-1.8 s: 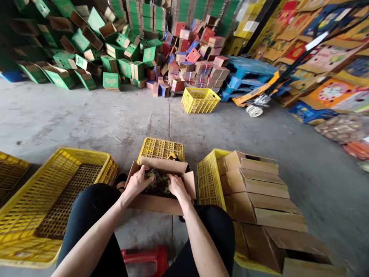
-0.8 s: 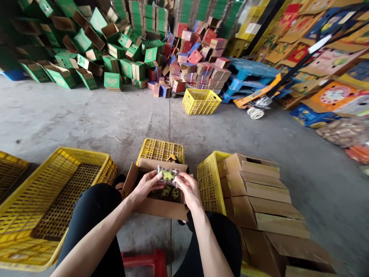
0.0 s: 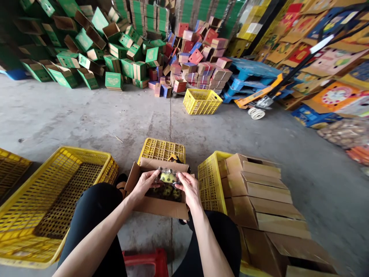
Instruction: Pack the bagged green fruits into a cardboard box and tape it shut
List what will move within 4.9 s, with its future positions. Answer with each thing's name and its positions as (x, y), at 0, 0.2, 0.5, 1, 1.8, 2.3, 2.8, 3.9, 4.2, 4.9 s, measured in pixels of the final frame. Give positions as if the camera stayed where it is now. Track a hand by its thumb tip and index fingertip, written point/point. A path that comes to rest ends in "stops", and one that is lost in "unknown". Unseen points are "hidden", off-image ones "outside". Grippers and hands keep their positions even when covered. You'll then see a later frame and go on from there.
left hand: (160, 169)/(162, 174) (154, 165)/(160, 170) (160, 171)/(160, 170) (162, 174)/(162, 167) (161, 173)/(163, 169) (156, 168)/(156, 171) (152, 164)/(160, 172) (161, 173)/(163, 173) (161, 172)/(164, 171) (165, 179)/(164, 176)
right hand: (179, 173)/(178, 174) (177, 174)/(176, 175) (175, 177)/(174, 177) (177, 175)/(176, 174) (176, 174)/(175, 174) (176, 173)/(174, 172) (173, 176)/(170, 175) (174, 176)/(173, 170) (176, 174)/(172, 172) (173, 177)/(170, 177)

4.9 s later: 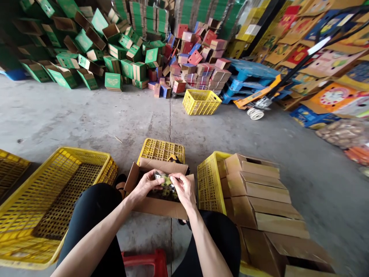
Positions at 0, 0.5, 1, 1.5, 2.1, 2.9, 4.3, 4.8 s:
left hand: (164, 179)/(163, 176) (161, 174)/(163, 171) (163, 178)/(165, 174) (163, 178)/(163, 170) (157, 170)/(162, 171) (163, 180)/(163, 172) (164, 178)/(164, 169) (167, 184)/(166, 174)
right hand: (172, 177)/(169, 177) (172, 175)/(170, 176) (176, 173)/(174, 174) (175, 174)/(172, 174) (178, 173)/(176, 164) (177, 173)/(173, 170) (170, 177)/(169, 174) (169, 179)/(177, 162)

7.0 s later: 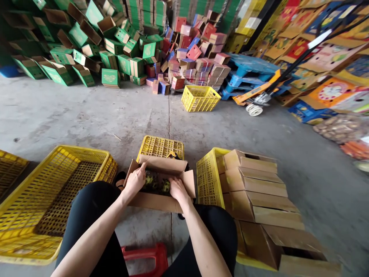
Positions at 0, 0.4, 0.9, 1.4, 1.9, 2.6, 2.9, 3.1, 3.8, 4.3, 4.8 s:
bagged green fruit: (165, 186) (163, 186) (163, 175) (168, 182) (168, 172) (169, 171) (168, 175) (169, 174) (172, 172) (165, 170) (165, 170)
left hand: (144, 175)/(149, 167) (152, 177)/(158, 173) (165, 181)/(166, 171) (165, 182)/(173, 181) (166, 178)/(164, 168) (164, 175)/(165, 165) (161, 171)/(165, 170) (161, 169)/(165, 169) (164, 173)/(162, 173) (157, 164)/(159, 164) (159, 169)/(156, 162)
right hand: (174, 187)/(168, 181) (169, 183)/(166, 184) (173, 173)/(172, 173) (173, 177)/(168, 166) (172, 171)/(174, 160) (178, 169)/(179, 169) (176, 168)/(175, 168) (179, 167)/(177, 168) (183, 166)/(181, 167) (169, 175)/(167, 175) (176, 169)/(176, 165)

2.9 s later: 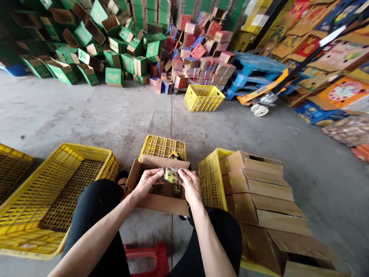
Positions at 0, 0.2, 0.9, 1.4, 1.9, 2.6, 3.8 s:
left hand: (164, 171)/(167, 171) (163, 170)/(167, 169) (166, 174)/(164, 173) (159, 164)/(162, 164) (161, 169)/(158, 162) (161, 168)/(164, 171) (164, 175)/(163, 163)
right hand: (179, 169)/(177, 168) (181, 168)/(179, 169) (185, 167)/(184, 168) (171, 176)/(169, 175) (178, 170)/(178, 166) (178, 170)/(178, 171) (170, 178)/(169, 169)

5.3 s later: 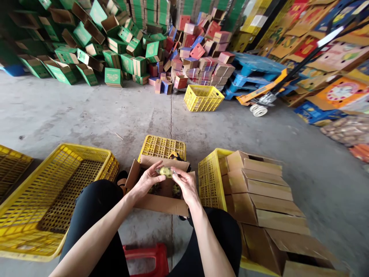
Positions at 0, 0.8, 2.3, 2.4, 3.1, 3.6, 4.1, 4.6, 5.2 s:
bagged green fruit: (165, 172) (166, 171) (171, 176) (170, 176) (169, 171) (169, 170) (166, 174) (155, 173) (153, 178)
left hand: (164, 175)/(163, 162) (163, 174)/(159, 158) (165, 175)/(167, 169) (165, 177)/(167, 169) (163, 172)/(166, 166) (166, 177)/(165, 162) (169, 180)/(166, 171) (158, 177)/(159, 168) (159, 175)/(161, 170)
right hand: (173, 174)/(171, 169) (174, 172)/(174, 169) (178, 171)/(178, 162) (178, 171)/(180, 161) (179, 169)/(177, 168) (180, 169)/(181, 171) (172, 171)/(172, 168) (179, 176)/(176, 177) (179, 186)/(173, 184)

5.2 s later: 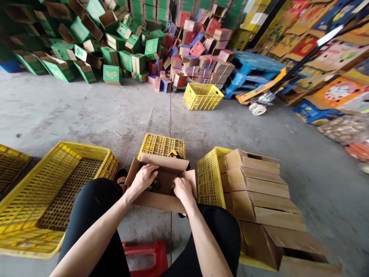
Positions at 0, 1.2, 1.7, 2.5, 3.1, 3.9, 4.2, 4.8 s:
bagged green fruit: (174, 186) (167, 173) (169, 169) (164, 164) (168, 173) (170, 175) (171, 173) (166, 169)
left hand: (159, 173)/(161, 168) (158, 163)/(160, 167) (161, 168)/(162, 168) (160, 166)/(157, 156) (166, 175)/(167, 166) (163, 170)/(167, 168) (164, 172)/(166, 171) (161, 168)/(161, 163)
right hand: (179, 184)/(173, 182) (179, 166)/(180, 169) (181, 167)/(179, 168) (178, 170)/(177, 162) (176, 170)/(174, 170) (179, 167)/(178, 167) (180, 167)/(180, 161) (171, 173)/(172, 164)

